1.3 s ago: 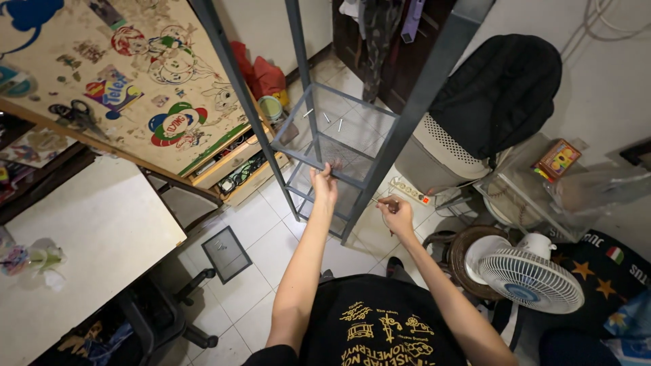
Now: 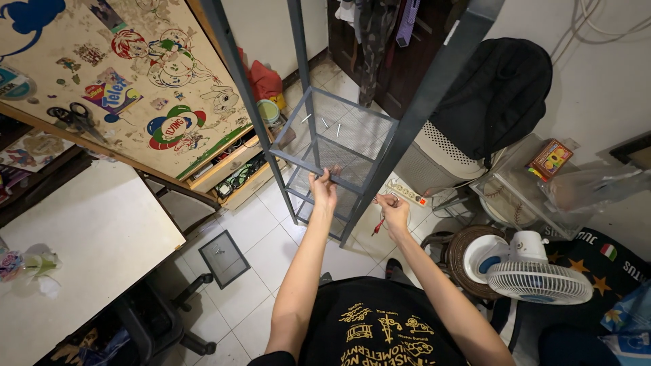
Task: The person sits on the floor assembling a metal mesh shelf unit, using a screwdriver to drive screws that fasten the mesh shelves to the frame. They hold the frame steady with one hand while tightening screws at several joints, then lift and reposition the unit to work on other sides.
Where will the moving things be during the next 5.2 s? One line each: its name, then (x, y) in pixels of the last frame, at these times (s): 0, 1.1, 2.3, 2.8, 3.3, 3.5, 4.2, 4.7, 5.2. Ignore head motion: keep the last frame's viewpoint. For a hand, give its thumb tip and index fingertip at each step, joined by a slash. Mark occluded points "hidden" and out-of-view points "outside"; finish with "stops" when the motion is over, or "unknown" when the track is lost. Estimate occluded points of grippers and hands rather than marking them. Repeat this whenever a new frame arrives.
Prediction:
left hand: (328, 165)/(316, 159) (328, 162)/(317, 158) (336, 170)/(331, 153) (335, 169)/(330, 154) (335, 168)/(332, 153) (335, 167)/(331, 151) (334, 170)/(330, 156) stops
right hand: (375, 190)/(374, 196) (378, 191)/(371, 196) (379, 196)/(377, 199) (377, 198)/(378, 200) (380, 196)/(382, 194) (381, 191)/(381, 197) (381, 188)/(374, 200) (386, 190)/(375, 201) (391, 202)/(386, 214)

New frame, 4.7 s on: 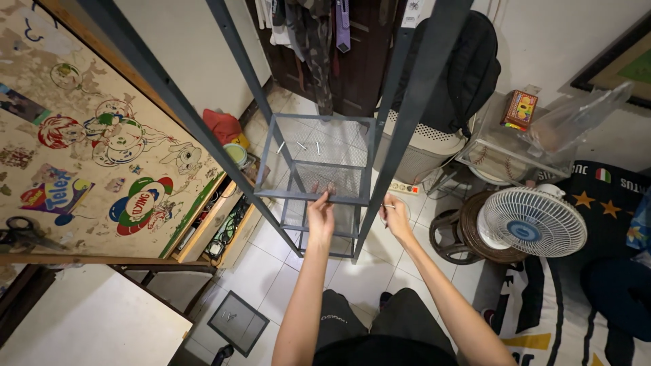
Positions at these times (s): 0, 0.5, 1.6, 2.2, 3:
red-handled screwdriver: (387, 221) hidden (327, 185) (414, 183) (363, 181)
left hand: (327, 191)/(317, 178) (332, 191)/(321, 178) (340, 193)/(331, 179) (334, 189)/(325, 176) (344, 185)/(344, 184)
right hand: (386, 191)/(378, 206) (396, 202)/(394, 215) (328, 165)/(325, 160) (402, 148)/(395, 151) (356, 138)/(356, 149)

